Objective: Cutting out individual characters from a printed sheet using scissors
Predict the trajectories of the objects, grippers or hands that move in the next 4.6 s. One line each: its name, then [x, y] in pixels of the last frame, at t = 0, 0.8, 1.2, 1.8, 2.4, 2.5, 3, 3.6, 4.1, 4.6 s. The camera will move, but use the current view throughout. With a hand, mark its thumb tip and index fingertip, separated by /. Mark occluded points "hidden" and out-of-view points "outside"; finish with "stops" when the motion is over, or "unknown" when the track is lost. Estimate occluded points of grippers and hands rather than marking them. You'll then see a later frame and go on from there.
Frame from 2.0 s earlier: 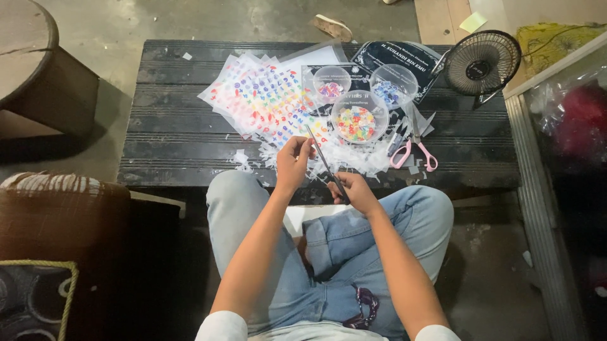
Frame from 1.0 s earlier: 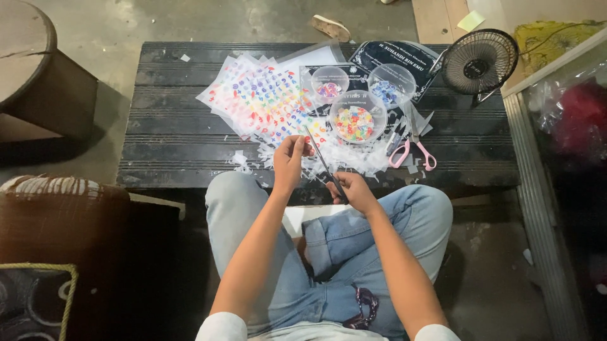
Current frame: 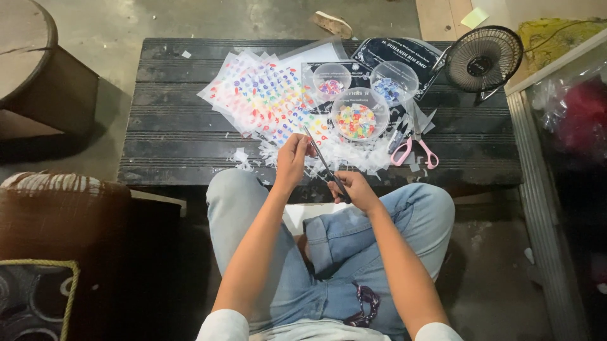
black-handled scissors: [330, 172] [331, 172] [330, 172] [330, 172] [330, 171] [330, 171] [330, 169] [352, 157] [357, 154] [357, 153]
tiny cut-out character: [310, 140] [313, 142] [312, 142] [311, 141] [312, 141] [312, 141] [309, 139] [324, 152] [335, 170] [336, 171]
left hand: [304, 138]/[313, 146] [308, 140]/[315, 149] [305, 139]/[313, 147] [303, 138]/[312, 145] [307, 139]/[314, 147] [306, 138]/[314, 148] [301, 136]/[307, 143] [320, 151]/[318, 157] [331, 170]/[331, 174] [332, 172]/[333, 174]
right hand: [326, 182]/[334, 191] [326, 181]/[332, 189] [326, 182]/[333, 190] [325, 182]/[333, 190] [325, 182]/[333, 189] [326, 182]/[333, 189] [325, 179]/[333, 188] [331, 177]/[335, 172] [335, 172]/[342, 167] [336, 172]/[342, 167]

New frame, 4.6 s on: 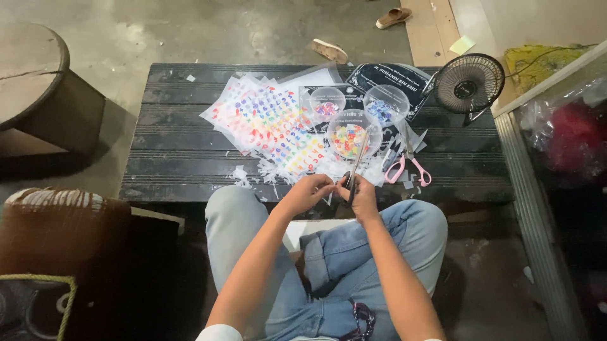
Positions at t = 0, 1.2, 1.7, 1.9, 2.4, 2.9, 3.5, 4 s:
black-handled scissors: [356, 170] [329, 183] [327, 183] [328, 183] [327, 184] [330, 177] [324, 166] [324, 161]
tiny cut-out character: [335, 187] [319, 161] [319, 161] [319, 161] [318, 161] [316, 160] [314, 159] [324, 165]
left hand: [331, 188]/[332, 190] [315, 162]/[317, 164] [316, 162]/[318, 164] [316, 162]/[318, 164] [315, 163]/[317, 165] [312, 162]/[315, 163] [310, 161]/[312, 163] [322, 164]/[322, 167]
right hand: [335, 188]/[342, 183] [321, 195]/[326, 199] [323, 195]/[327, 201] [324, 194]/[327, 201] [323, 194]/[329, 202] [329, 195]/[333, 196] [329, 184]/[339, 183] [333, 184]/[340, 184]

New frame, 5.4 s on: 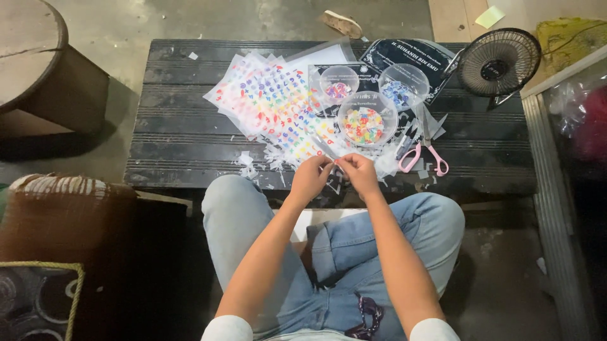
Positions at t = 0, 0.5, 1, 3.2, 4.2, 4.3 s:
tiny cut-out character: [335, 162] [373, 127] [373, 134] hidden hidden hidden
right hand: [340, 160]/[338, 162] [377, 127]/[378, 128] [382, 137]/[377, 136] [345, 171]/[346, 169] [344, 171]/[347, 162] [343, 171]/[347, 162]

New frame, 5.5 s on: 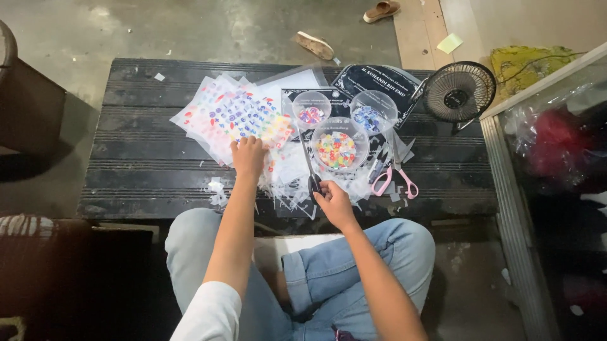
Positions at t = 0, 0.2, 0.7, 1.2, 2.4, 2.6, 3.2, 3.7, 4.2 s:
black-handled scissors: [311, 172] [311, 174] [321, 178] [338, 169] [359, 178] [355, 180] [352, 179] [351, 178] [332, 177]
clear sheet of colorful letters and numbers: [258, 123] [259, 124] [290, 139] [294, 167] [321, 167] [318, 170] [313, 167] [308, 166] [276, 151]
left hand: [265, 151]/[258, 142] [263, 147]/[259, 145] [268, 137]/[265, 141] [268, 162]/[273, 170] [305, 172]/[289, 159] [304, 176]/[301, 173] [306, 177]/[302, 172] [313, 185]/[306, 172] [286, 167]/[284, 156]
right hand: [316, 194]/[319, 187] [315, 196]/[319, 189] [313, 189]/[314, 186] [313, 188]/[323, 183] [328, 185]/[336, 179] [321, 189]/[329, 182] [321, 189]/[331, 186] [318, 191]/[329, 186] [316, 193]/[315, 192]

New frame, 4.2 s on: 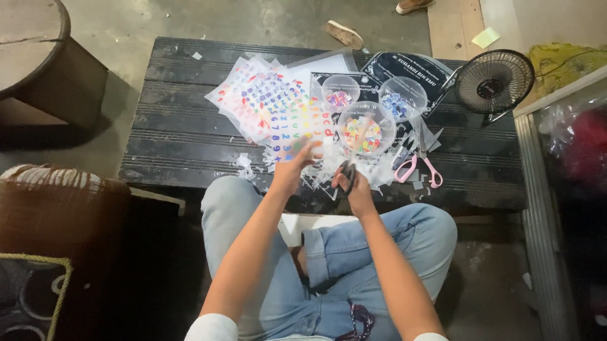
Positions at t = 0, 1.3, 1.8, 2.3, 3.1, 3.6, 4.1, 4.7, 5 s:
black-handled scissors: [353, 161] [337, 167] [336, 168] [336, 168] [335, 168] [337, 172] [343, 175] stops
clear sheet of colorful letters and numbers: [302, 131] [313, 134] [313, 133] [313, 133] [313, 131] [279, 115] [294, 113] [316, 130] [316, 130]
left hand: [310, 147]/[309, 138] [324, 154]/[323, 147] [323, 152]/[321, 144] [323, 153]/[321, 145] [321, 150]/[318, 142] [280, 135]/[280, 128] [287, 135]/[287, 137] [300, 144]/[300, 139] [301, 145]/[300, 141]
right hand: [337, 175]/[336, 176] [328, 181]/[328, 191] [329, 180]/[329, 190] [327, 180]/[330, 191] [326, 181]/[329, 190] [327, 194]/[332, 184] [337, 187]/[338, 191] [338, 185]/[342, 195] [339, 184]/[343, 195]

